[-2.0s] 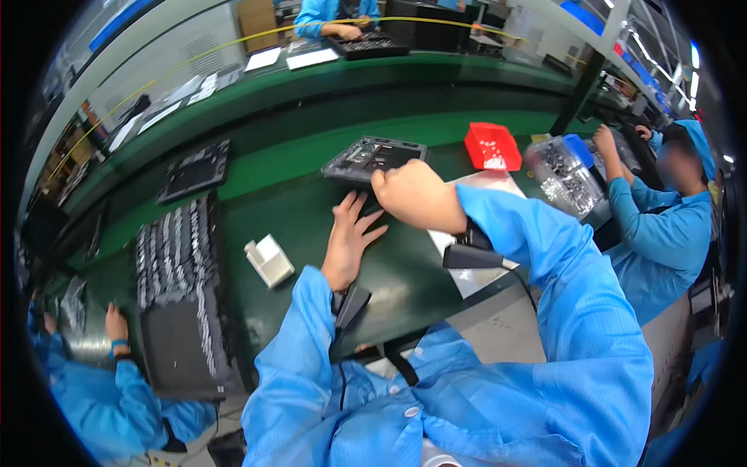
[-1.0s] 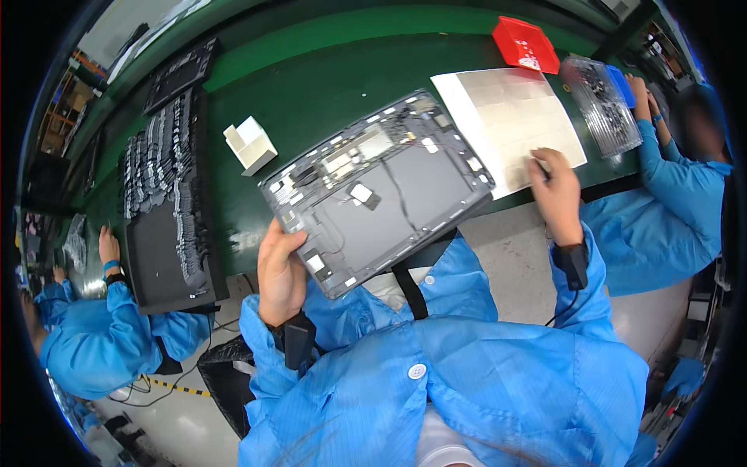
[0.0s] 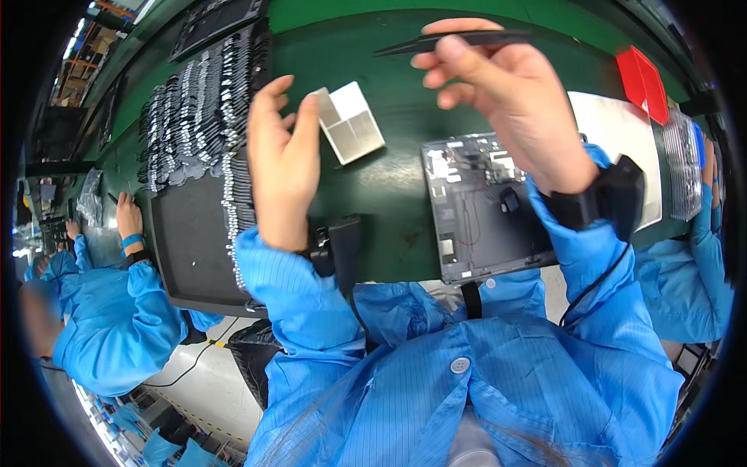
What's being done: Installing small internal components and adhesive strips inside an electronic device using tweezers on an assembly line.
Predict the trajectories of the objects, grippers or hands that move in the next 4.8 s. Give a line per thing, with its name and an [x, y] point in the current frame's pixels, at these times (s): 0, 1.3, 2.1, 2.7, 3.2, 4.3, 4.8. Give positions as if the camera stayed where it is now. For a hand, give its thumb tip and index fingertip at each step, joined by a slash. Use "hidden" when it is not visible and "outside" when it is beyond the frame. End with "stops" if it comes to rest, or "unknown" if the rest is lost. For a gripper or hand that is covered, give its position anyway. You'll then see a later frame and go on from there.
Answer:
black tweezers: [453, 42] [382, 66] [390, 59] [391, 65] [403, 65] [497, 130] [494, 141]
small folded white backing sheet: [349, 123] [349, 134] [360, 135] [362, 137] [369, 137] [356, 129] [356, 129]
silver adhesive strip: hidden hidden hidden hidden [351, 110] [452, 186] [443, 174]
left hand: [309, 103]/[290, 84] [329, 104]/[314, 92] [336, 105]/[319, 88] [337, 105]/[320, 90] [342, 104]/[326, 87] [437, 216]/[451, 207] [435, 205]/[446, 189]
right hand: [460, 37]/[428, 38] [373, 70]/[371, 63] [377, 70]/[378, 57] [380, 74]/[379, 64] [396, 68]/[393, 63] [496, 137]/[486, 118] [483, 157]/[483, 128]

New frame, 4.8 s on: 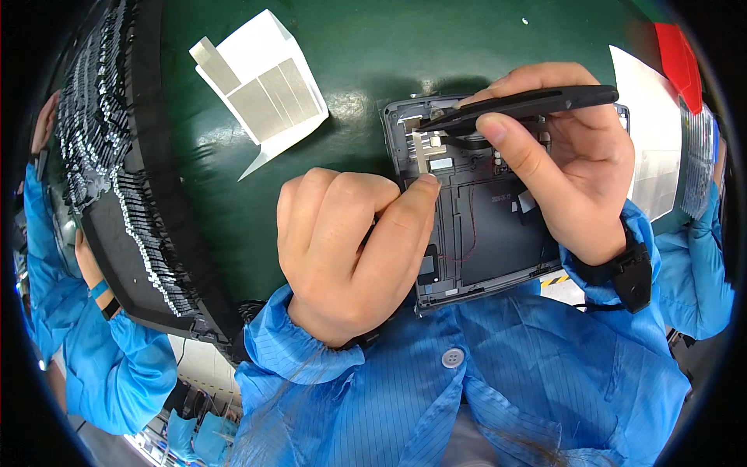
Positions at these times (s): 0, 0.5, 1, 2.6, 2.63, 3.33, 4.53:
black tweezers: [517, 105] [516, 113] [520, 121] [516, 159] [518, 159] [520, 170] [520, 161]
silver adhesive strip: [421, 154] [418, 147] [420, 150] [422, 144] [422, 144] [423, 152] [428, 139]
right hand: [494, 130]/[500, 80] [487, 131]/[491, 82] [487, 139]/[494, 98] [495, 155]/[510, 130] [494, 153]/[509, 129] [493, 162]/[509, 142] [493, 155]/[507, 136]

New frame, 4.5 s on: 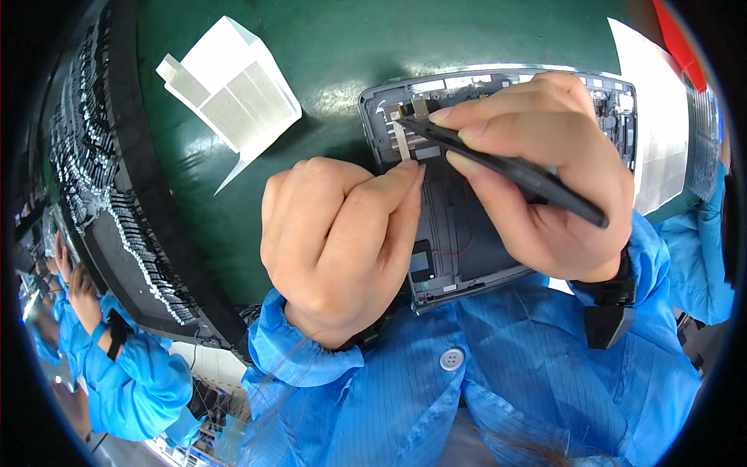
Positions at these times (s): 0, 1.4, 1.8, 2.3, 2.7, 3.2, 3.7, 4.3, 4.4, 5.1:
black tweezers: [502, 163] [510, 177] [501, 164] [504, 180] [608, 173] [642, 203] [680, 244] [658, 175] [657, 171] [654, 163]
silver adhesive strip: [402, 141] [407, 149] [403, 146] [407, 150] [415, 159] [415, 159] hidden hidden hidden hidden
left hand: [400, 188]/[402, 174] [390, 205]/[393, 183] [389, 229]/[396, 183] [414, 248]/[404, 184] [418, 211]/[399, 116] [397, 179]/[384, 99] [434, 210]/[400, 130] [588, 232]/[619, 201] [586, 231]/[616, 198] [583, 228]/[611, 193]
right hand: [474, 155]/[482, 137] [483, 170]/[480, 134] [480, 162]/[480, 123] [483, 171]/[480, 145] [584, 186]/[620, 154] [620, 203]/[658, 191] [672, 243]/[683, 232] [652, 184]/[653, 162] [651, 180]/[652, 159] [648, 172]/[647, 152]

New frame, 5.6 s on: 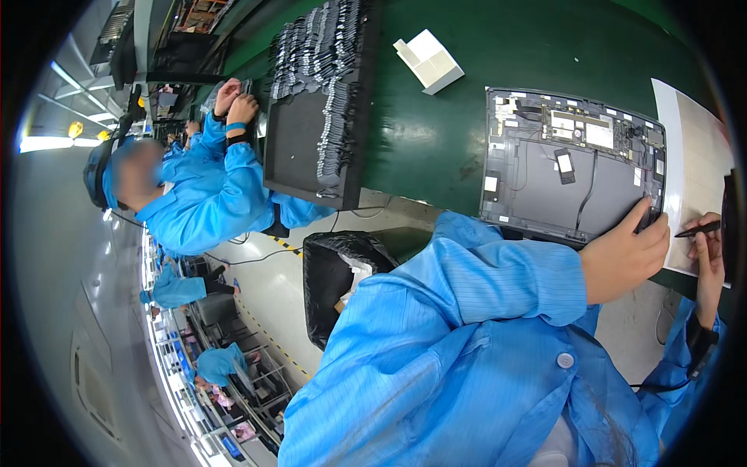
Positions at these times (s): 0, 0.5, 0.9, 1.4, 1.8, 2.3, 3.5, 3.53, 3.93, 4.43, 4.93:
black tweezers: [700, 229] [708, 232] [698, 227] [698, 229] [697, 227] [702, 230] [705, 226] [705, 225] [726, 210] [586, 93] [564, 96]
silver adhesive strip: hidden hidden hidden hidden hidden hidden hidden hidden hidden [524, 102] [507, 109]
left hand: [643, 269]/[660, 242] [644, 271]/[661, 244] [625, 274]/[660, 247] [625, 271]/[664, 253] unknown

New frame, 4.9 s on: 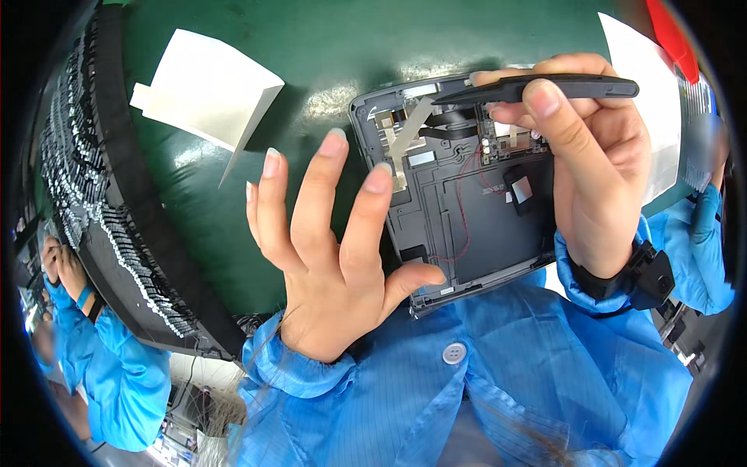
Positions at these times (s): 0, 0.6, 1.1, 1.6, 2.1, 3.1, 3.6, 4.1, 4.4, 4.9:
black tweezers: [535, 89] [532, 90] [531, 92] [537, 96] [536, 96] [570, 56] [591, 92] [647, 124] [677, 226] [676, 185]
silver adhesive strip: [411, 128] [407, 126] [407, 132] [410, 120] [415, 106] [422, 117] [426, 125] hidden hidden hidden
left hand: [447, 269]/[364, 159] [444, 272]/[388, 217] [445, 270]/[388, 214] [442, 262]/[417, 185] [423, 230]/[429, 145] [442, 212]/[438, 92] [490, 274]/[460, 151] [471, 248]/[455, 143] [509, 266]/[548, 193] [320, 258]/[308, 234]
right hand: [548, 90]/[529, 61] [547, 98]/[529, 64] [543, 99]/[528, 65] [530, 101]/[533, 68] [502, 101]/[519, 76] [546, 49]/[536, 30] [608, 88]/[597, 62] [666, 124]/[651, 96] [698, 230]/[683, 209] [685, 174]/[666, 175]

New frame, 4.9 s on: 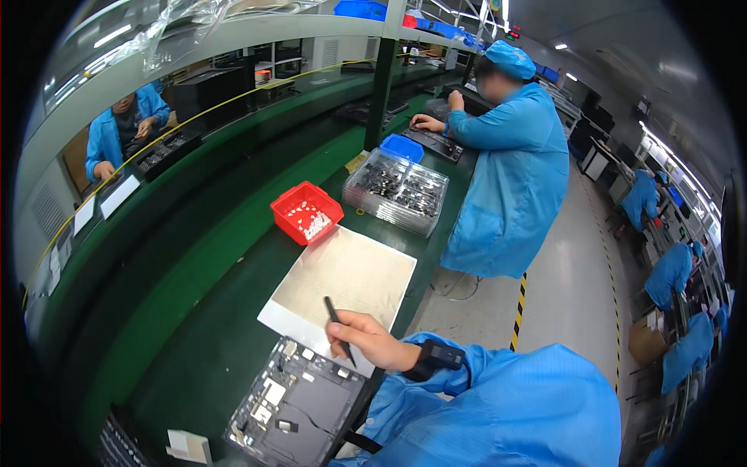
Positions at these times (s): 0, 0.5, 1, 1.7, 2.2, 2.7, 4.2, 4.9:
black tweezers: [340, 330] [285, 325] [284, 323] [282, 303] [273, 308] [276, 312] [293, 338] [320, 336]
left hand: outside outside outside outside outside outside [256, 389]/[256, 372] [292, 353]/[290, 351]
right hand: [331, 324]/[329, 339] [274, 331]/[281, 333] [273, 329]/[280, 332] [273, 309]/[277, 319] [264, 314]/[270, 323] [260, 313]/[270, 323] [290, 356]/[294, 341] [305, 341]/[305, 338]

